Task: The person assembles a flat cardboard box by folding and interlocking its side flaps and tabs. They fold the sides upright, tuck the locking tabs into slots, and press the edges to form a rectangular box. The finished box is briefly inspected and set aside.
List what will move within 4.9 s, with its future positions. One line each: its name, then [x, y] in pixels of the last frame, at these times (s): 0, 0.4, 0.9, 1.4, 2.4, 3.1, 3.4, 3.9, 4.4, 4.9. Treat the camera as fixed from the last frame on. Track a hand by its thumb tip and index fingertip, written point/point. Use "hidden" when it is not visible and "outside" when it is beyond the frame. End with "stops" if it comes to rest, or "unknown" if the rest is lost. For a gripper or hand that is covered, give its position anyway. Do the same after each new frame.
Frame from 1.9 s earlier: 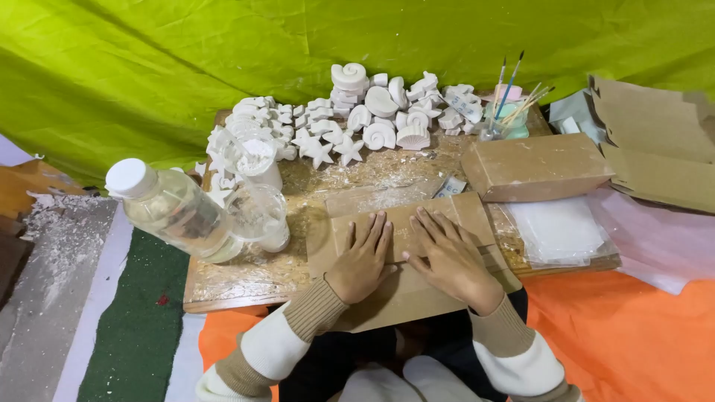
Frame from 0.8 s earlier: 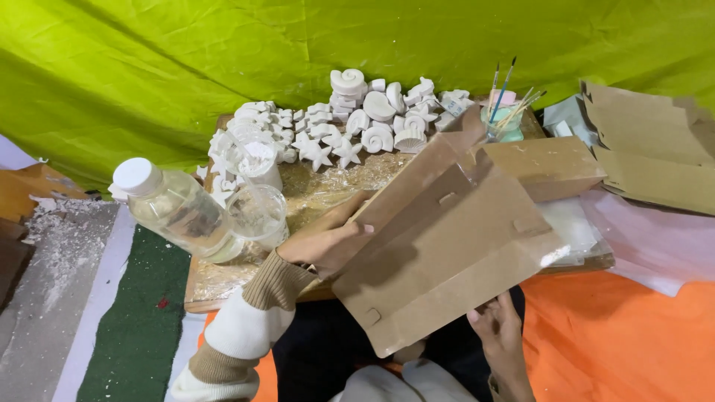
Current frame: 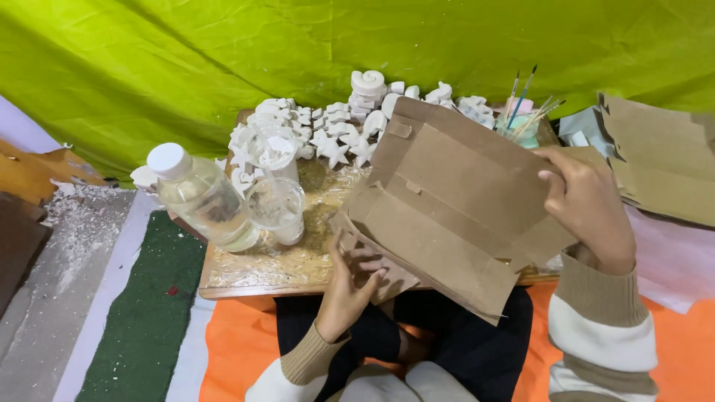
brown cardboard folding box: [452, 207] [447, 198] [457, 195] [433, 218] [437, 222] [432, 222] [432, 222] [435, 218] [433, 217] [424, 220]
left hand: [383, 276]/[340, 227] [372, 266]/[359, 243] [351, 234]/[349, 214] [352, 274]/[349, 235] [364, 298]/[365, 284] [350, 282]/[356, 260] [367, 287]/[372, 271] [356, 283]/[350, 274] [349, 296]/[350, 286] [338, 295]/[337, 286]
right hand: [556, 183]/[538, 152] [498, 140]/[489, 128] [560, 177]/[567, 165] [538, 247]/[533, 236] [413, 302]/[408, 291] [401, 285]/[388, 270] [398, 287]/[387, 268] [439, 314]/[430, 280] [440, 302]/[432, 287] [435, 300]/[424, 285]

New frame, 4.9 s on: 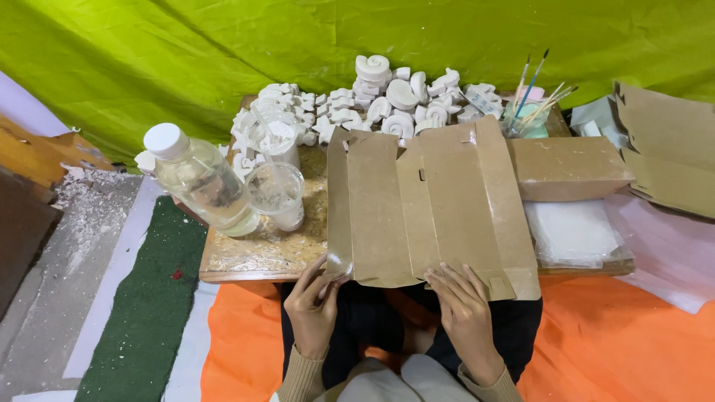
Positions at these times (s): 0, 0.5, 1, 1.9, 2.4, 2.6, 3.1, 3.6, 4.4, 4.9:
brown cardboard folding box: [428, 210] [421, 209] [418, 206] [419, 209] [415, 212] [415, 209] [406, 206] [408, 205] stops
left hand: [338, 282]/[337, 273] [336, 281]/[333, 267] [404, 275]/[407, 254] [412, 287]/[415, 275] [401, 293]/[406, 272] [416, 293]/[418, 279] [442, 297]/[447, 265] [440, 296]/[446, 264] [484, 289]/[497, 249] [482, 285]/[495, 249]
right hand: [436, 291]/[425, 275] [431, 282]/[422, 273] [428, 273]/[417, 261] [423, 272]/[429, 262] [464, 313]/[439, 276] [458, 285]/[454, 281] [456, 266]/[459, 237] [494, 268]/[487, 253] [501, 262]/[518, 250] [504, 259]/[513, 243]

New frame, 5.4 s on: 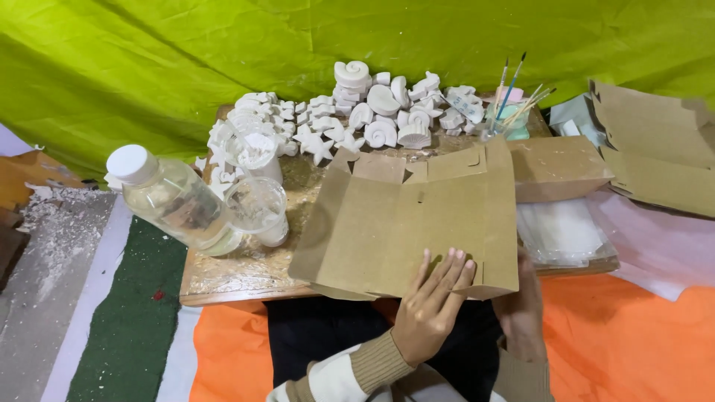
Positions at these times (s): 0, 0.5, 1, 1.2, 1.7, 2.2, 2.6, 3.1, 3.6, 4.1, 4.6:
brown cardboard folding box: [413, 227] [459, 241] [483, 226] [461, 220] [444, 209] [435, 209] [433, 205] [431, 205] [432, 205] [433, 200] [430, 205]
left hand: [466, 291]/[469, 261] [450, 321]/[468, 314] [378, 220]/[373, 194] [362, 211]/[362, 187] [353, 241]/[330, 201] [363, 322]/[363, 282] [349, 274]/[349, 271] [349, 269]/[343, 238] [377, 300]/[381, 270] [404, 307]/[384, 265] [405, 304]/[410, 286]
right hand: [525, 261]/[503, 244] [548, 252]/[530, 231] [599, 261]/[586, 236] [548, 260]/[536, 251] [515, 267]/[509, 242] [483, 290]/[532, 279] [418, 287]/[421, 266] [420, 286]/[416, 269] [406, 262]/[415, 254] [406, 276]/[411, 254] [445, 283]/[438, 277]

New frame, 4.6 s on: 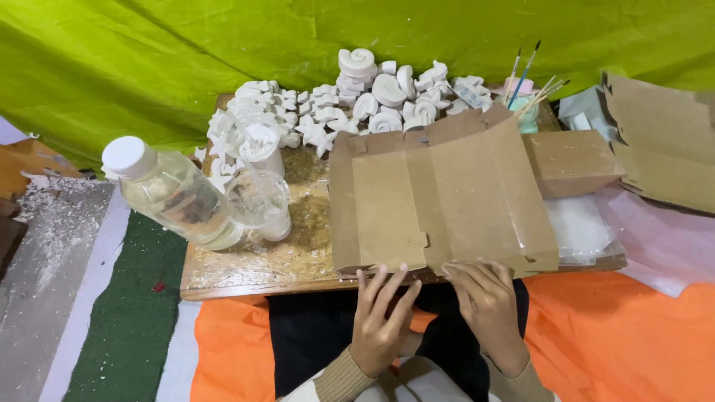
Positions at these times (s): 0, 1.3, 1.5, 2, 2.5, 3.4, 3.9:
brown cardboard folding box: [438, 199] [416, 199] [414, 201] [415, 201] [418, 200] [411, 203] [417, 202]
left hand: [412, 300]/[417, 282] [446, 289]/[453, 270] [452, 286]/[449, 251] [445, 277]/[451, 254] [477, 315]/[483, 302] [489, 292]/[486, 250] [441, 269]/[444, 263]
right hand: [452, 279]/[446, 272] [463, 252]/[469, 230] [466, 247]/[466, 212] [501, 251]/[540, 218] [515, 271]/[517, 254] [511, 241]/[518, 240] [529, 267]/[529, 262]

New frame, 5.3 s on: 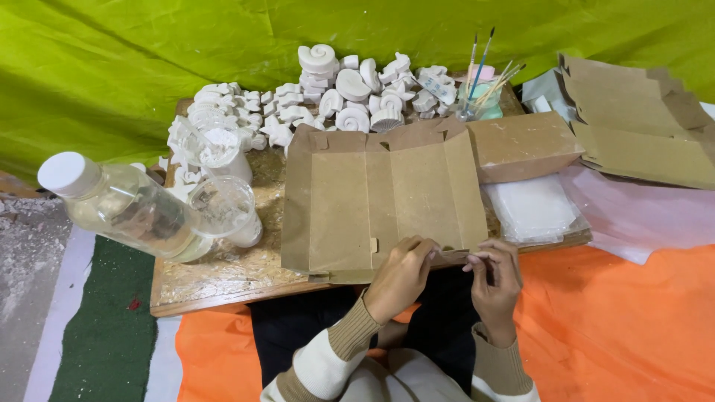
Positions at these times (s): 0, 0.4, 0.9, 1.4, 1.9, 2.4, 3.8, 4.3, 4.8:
brown cardboard folding box: [382, 201] [382, 199] [379, 202] [380, 198] [380, 190] [380, 191] [370, 192] stops
left hand: [429, 253]/[437, 254] [430, 254]/[439, 256] [431, 254]/[441, 260] [437, 260]/[443, 246] [388, 266]/[393, 255] [383, 264]/[389, 252] [395, 256]/[398, 252] [413, 256]/[413, 260] [411, 266]/[424, 244]
right hand: [475, 249]/[475, 251] [469, 253]/[465, 256] [461, 251]/[456, 259] [463, 259]/[455, 254] [474, 250]/[463, 244] [446, 247]/[438, 239] [429, 254]/[427, 252] [431, 259]/[426, 253] [430, 270]/[423, 251]

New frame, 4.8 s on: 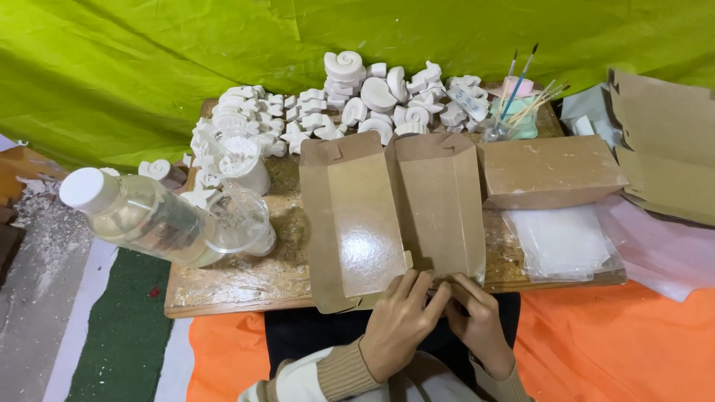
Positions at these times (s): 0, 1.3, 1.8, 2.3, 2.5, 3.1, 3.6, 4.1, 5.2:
brown cardboard folding box: [393, 218] [401, 200] [412, 205] [407, 201] [407, 197] [458, 197] [450, 206] [449, 213] [433, 205]
left hand: [426, 302]/[440, 281] [355, 263]/[357, 237] [341, 230]/[336, 210] [341, 257]/[311, 220] [334, 255]/[305, 220] [390, 275]/[367, 230] [361, 252]/[358, 226] [377, 295]/[380, 283] [337, 276]/[336, 254]
right hand: [445, 302]/[440, 282] [527, 251]/[547, 229] [505, 264]/[496, 229] [481, 279]/[483, 249] [473, 294]/[480, 261] [432, 320]/[465, 295] [403, 317]/[423, 300] [404, 319]/[412, 311] [389, 275]/[385, 267]

